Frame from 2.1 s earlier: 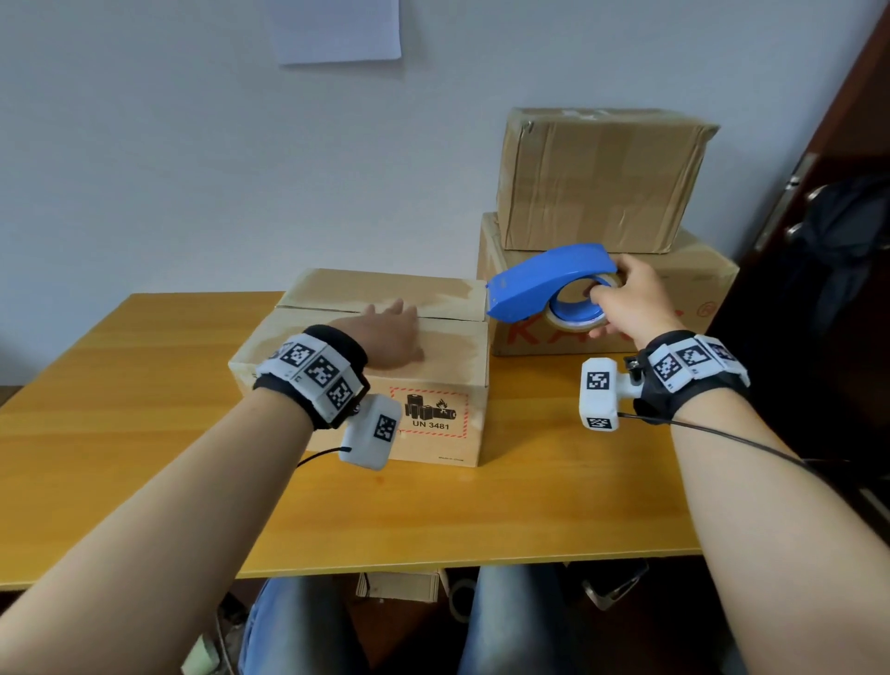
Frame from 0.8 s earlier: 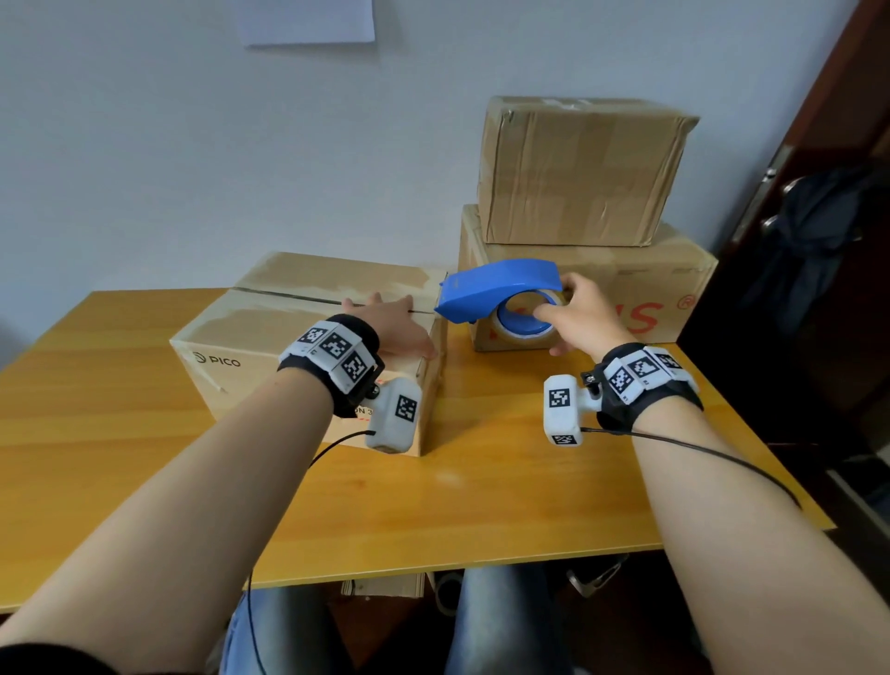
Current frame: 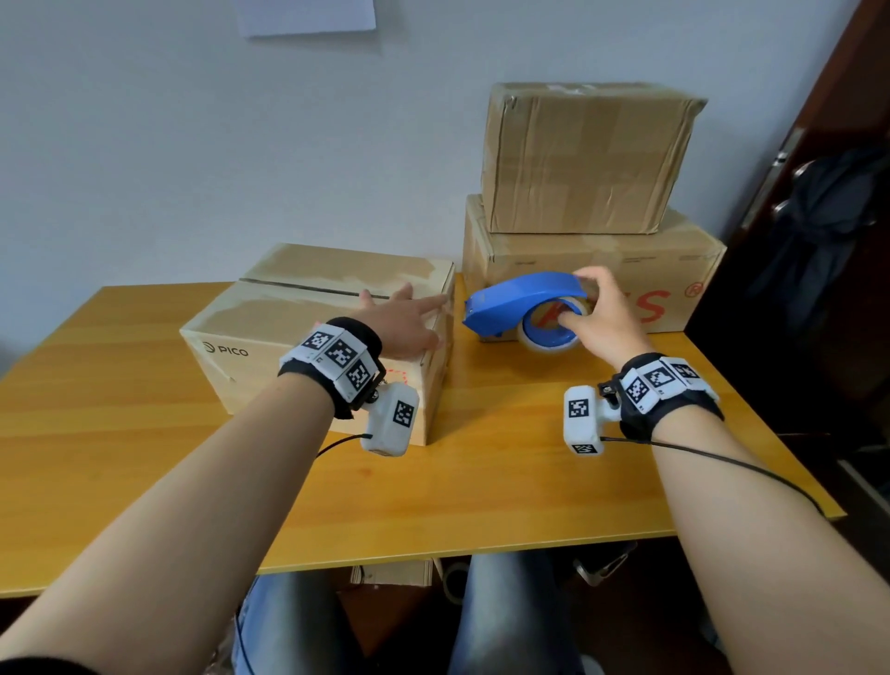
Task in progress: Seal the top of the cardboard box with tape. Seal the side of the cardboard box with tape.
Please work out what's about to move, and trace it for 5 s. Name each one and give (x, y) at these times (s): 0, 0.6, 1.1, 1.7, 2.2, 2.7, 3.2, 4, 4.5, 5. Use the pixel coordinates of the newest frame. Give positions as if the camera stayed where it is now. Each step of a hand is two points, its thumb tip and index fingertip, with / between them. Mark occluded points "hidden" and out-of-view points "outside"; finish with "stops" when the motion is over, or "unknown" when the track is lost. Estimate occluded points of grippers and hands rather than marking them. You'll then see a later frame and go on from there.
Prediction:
blue tape dispenser: (530, 308) (485, 284) (503, 384) (449, 383) stops
PICO cardboard box: (328, 337) (327, 336) (327, 336) (327, 336) (328, 338) (360, 339) stops
left hand: (436, 337)/(443, 293) (430, 335)/(454, 308) (438, 344)/(450, 286) (337, 310)/(343, 301) (324, 317)/(320, 321) (316, 328)/(239, 303) (343, 321)/(356, 297) (327, 314)/(318, 304) (270, 315)/(251, 329) (264, 323)/(274, 325)
right hand: (565, 312)/(575, 271) (546, 265)/(503, 251) (548, 388)/(561, 382) (517, 322)/(505, 304) (370, 355)/(366, 328) (420, 348)/(412, 329) (337, 301)/(343, 295) (388, 302)/(387, 311) (427, 295)/(424, 291) (422, 301)/(414, 298)

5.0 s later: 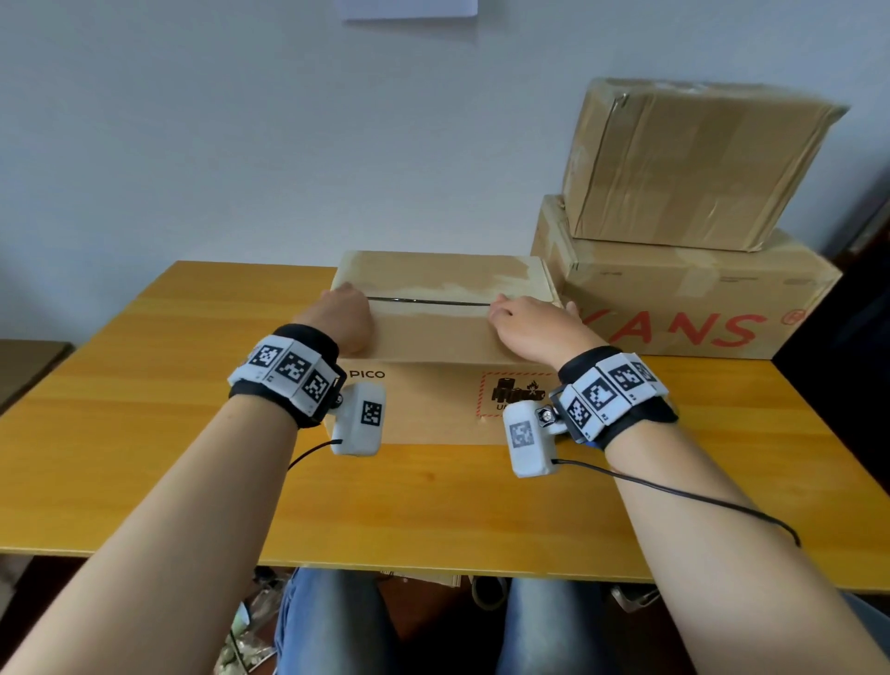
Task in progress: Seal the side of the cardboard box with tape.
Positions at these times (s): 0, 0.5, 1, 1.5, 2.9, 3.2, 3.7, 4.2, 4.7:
PICO cardboard box: (442, 344) (444, 344) (441, 342) (441, 345) (405, 345) (404, 343) (404, 343) (450, 344) (457, 329)
left hand: (344, 315)/(351, 317) (381, 317)/(352, 310) (421, 323)/(439, 313) (473, 349)/(450, 313) (492, 385)/(492, 325) (529, 369)/(508, 321) (525, 374)/(492, 313) (455, 390)/(483, 343) (451, 359)/(451, 333)
right hand: (507, 306)/(492, 302) (491, 318)/(490, 305) (486, 324)/(468, 307) (526, 321)/(528, 303) (499, 334)/(520, 345) (518, 291)/(532, 293) (491, 294)/(494, 265) (519, 330)/(541, 324) (445, 355)/(451, 345)

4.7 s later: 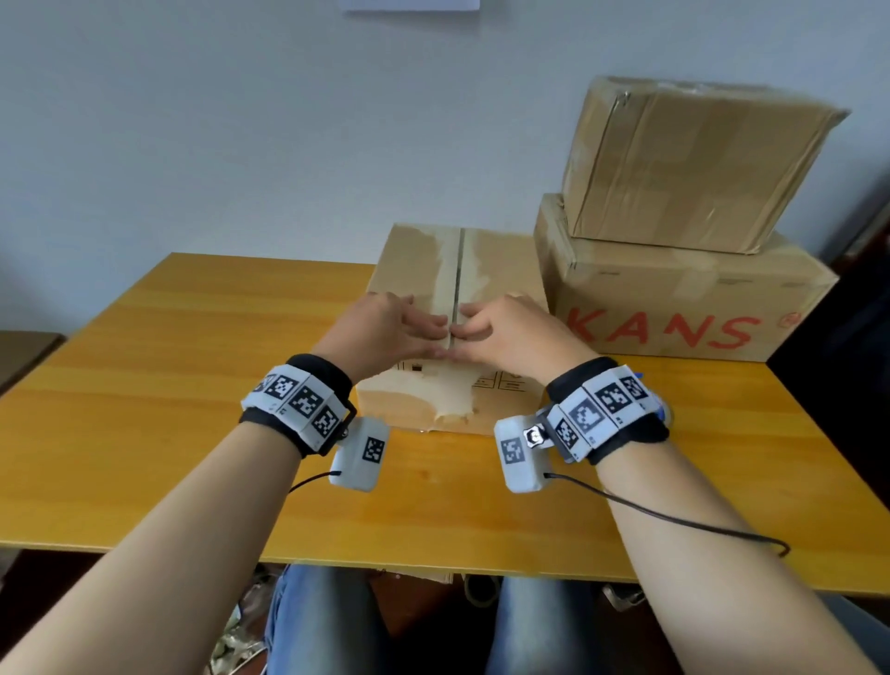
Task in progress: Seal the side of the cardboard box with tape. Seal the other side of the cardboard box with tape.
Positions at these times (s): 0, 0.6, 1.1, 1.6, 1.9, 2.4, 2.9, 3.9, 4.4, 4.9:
blue tape dispenser: (589, 414) (589, 414) (589, 414) (589, 414) (589, 414) (589, 414) (589, 414) (589, 414) (597, 411) (651, 307)
PICO cardboard box: (453, 327) (453, 329) (455, 329) (458, 321) (459, 324) (459, 327) (457, 321) (474, 328) stops
left hand: (447, 356)/(446, 331) (442, 329)/(444, 314) (451, 299)/(429, 293) (435, 273)/(442, 268) (450, 248)/(435, 251) (447, 225)/(437, 235) (446, 241)/(435, 250) (471, 352)/(478, 326) (472, 343)/(482, 346) (520, 308)/(502, 331)
right hand: (440, 352)/(446, 343) (454, 325)/(446, 329) (453, 289)/(470, 297) (457, 255)/(470, 267) (448, 243)/(471, 257) (459, 228)/(473, 231) (456, 240)/(476, 255) (589, 317)/(579, 339) (648, 397)/(625, 382) (687, 325)/(700, 290)

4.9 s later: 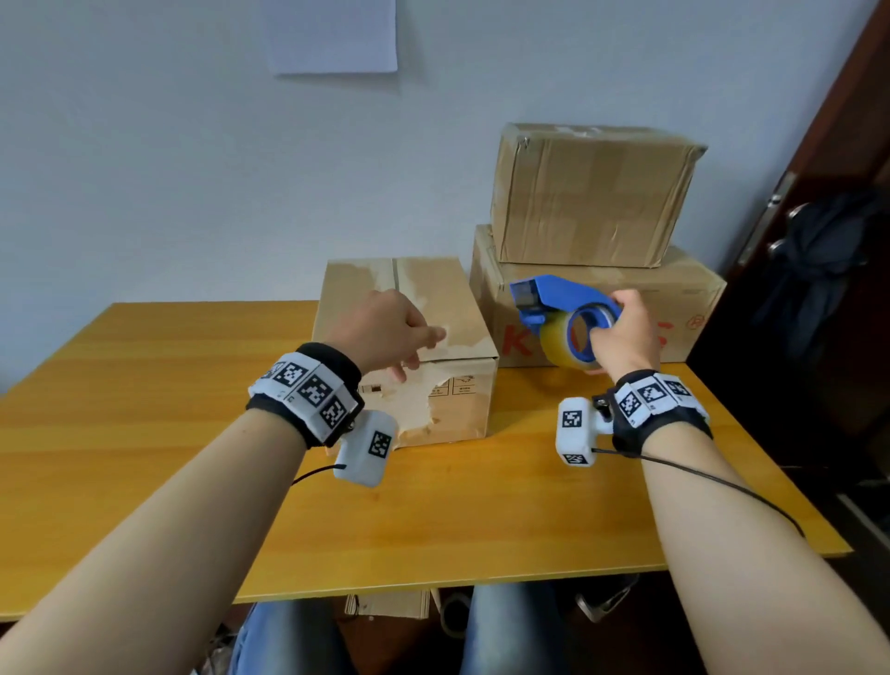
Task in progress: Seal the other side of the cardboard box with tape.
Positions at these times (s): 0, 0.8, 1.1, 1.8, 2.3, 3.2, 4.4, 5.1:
blue tape dispenser: (567, 319) (475, 275) (477, 272) (466, 279) (459, 283) (484, 284) (544, 308) (539, 309)
left hand: (444, 328)/(431, 350) (407, 243)/(421, 287) (405, 247)/(419, 293) (391, 285)/(398, 304) (384, 277)/(387, 306) (358, 273)/(361, 296) (307, 299)/(309, 324) (295, 292)/(300, 322)
right hand: (600, 332)/(608, 301) (513, 272)/(518, 250) (514, 274)/(524, 254) (509, 287)/(504, 231) (509, 289)/(503, 234) (531, 293)/(536, 242) (585, 322)/(592, 275) (580, 317)/(582, 273)

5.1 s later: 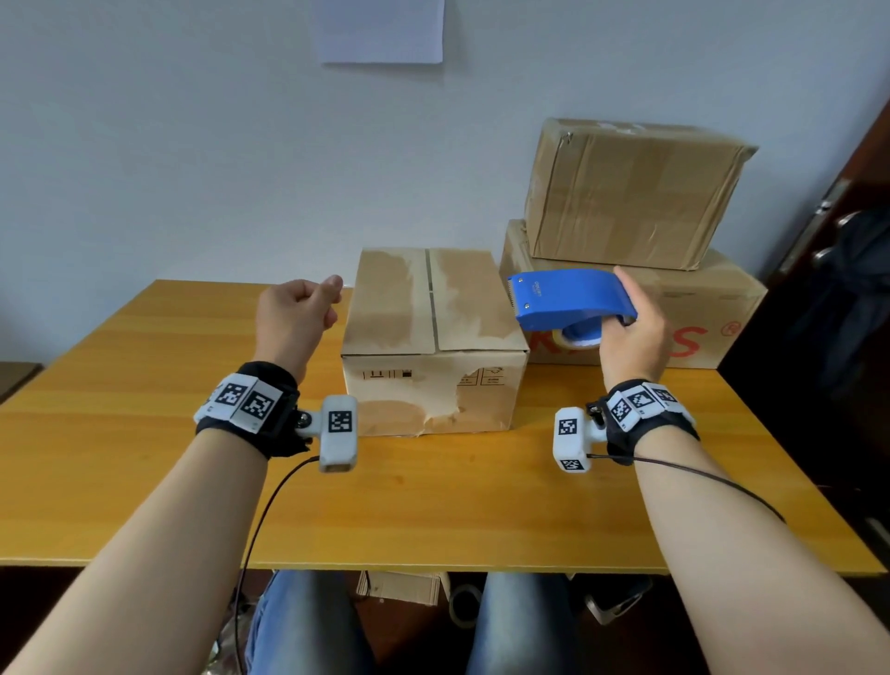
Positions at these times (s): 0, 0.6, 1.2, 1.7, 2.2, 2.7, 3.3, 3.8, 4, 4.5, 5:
blue tape dispenser: (573, 305) (625, 326) (619, 340) (592, 347) (578, 354) (599, 352) (595, 346) (596, 339) stops
left hand: (337, 275)/(340, 304) (319, 301)/(322, 333) (321, 342)/(327, 359) (307, 325)/(316, 340) (312, 332)/(275, 315) (517, 342)/(526, 322) (535, 345)/(534, 330) (533, 343)/(538, 334) (537, 344)/(539, 330) (545, 345)/(544, 330) (548, 350)/(547, 333)
right hand: (614, 316)/(619, 271) (657, 347)/(677, 301) (648, 358)/(674, 316) (626, 366)/(650, 322) (614, 372)/(637, 335) (636, 370)/(660, 326) (646, 361)/(635, 299) (646, 347)/(622, 293) (647, 344)/(623, 290) (651, 354)/(629, 294) (656, 354)/(630, 295)

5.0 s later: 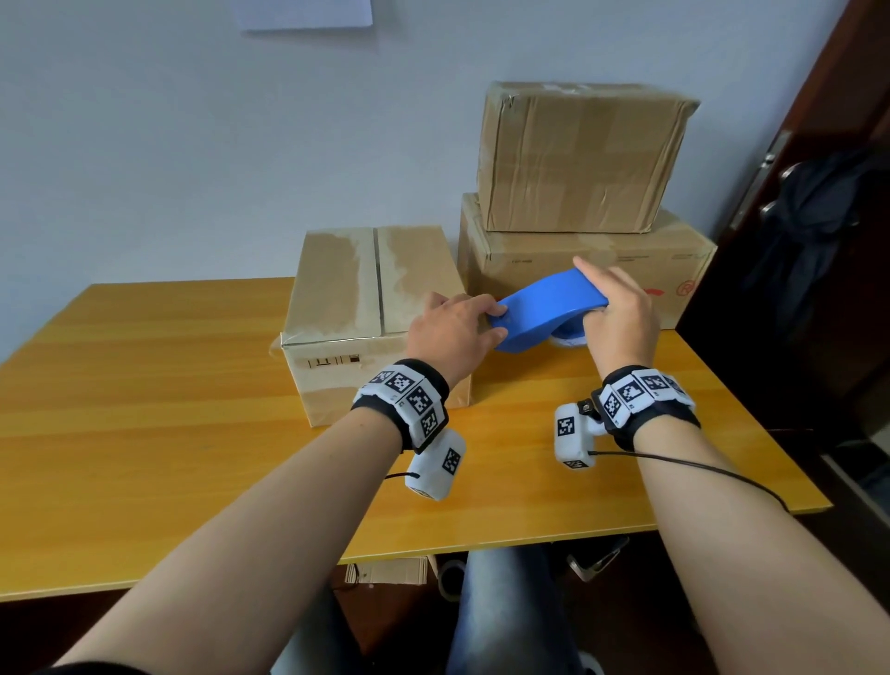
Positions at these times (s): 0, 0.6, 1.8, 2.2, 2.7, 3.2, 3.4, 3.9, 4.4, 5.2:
blue tape dispenser: (549, 309) (544, 317) (569, 394) stops
PICO cardboard box: (380, 322) (380, 322) (380, 322) (378, 320) (400, 320) stops
left hand: (503, 325)/(502, 308) (519, 331)/(513, 321) (348, 277)/(340, 250) (335, 310)/(284, 291) (390, 309)/(322, 287) (400, 317)/(314, 285) (382, 315)/(308, 281) (362, 314)/(301, 289) (334, 315)/(294, 299) (314, 316)/(297, 298)
right hand: (611, 319)/(582, 262) (594, 272)/(551, 258) (513, 295)/(504, 275) (437, 308)/(431, 313) (432, 296)/(448, 307) (396, 314)/(438, 304) (397, 317)/(438, 307) (418, 317)/(440, 309) (423, 315)/(440, 310) (425, 315)/(440, 310)

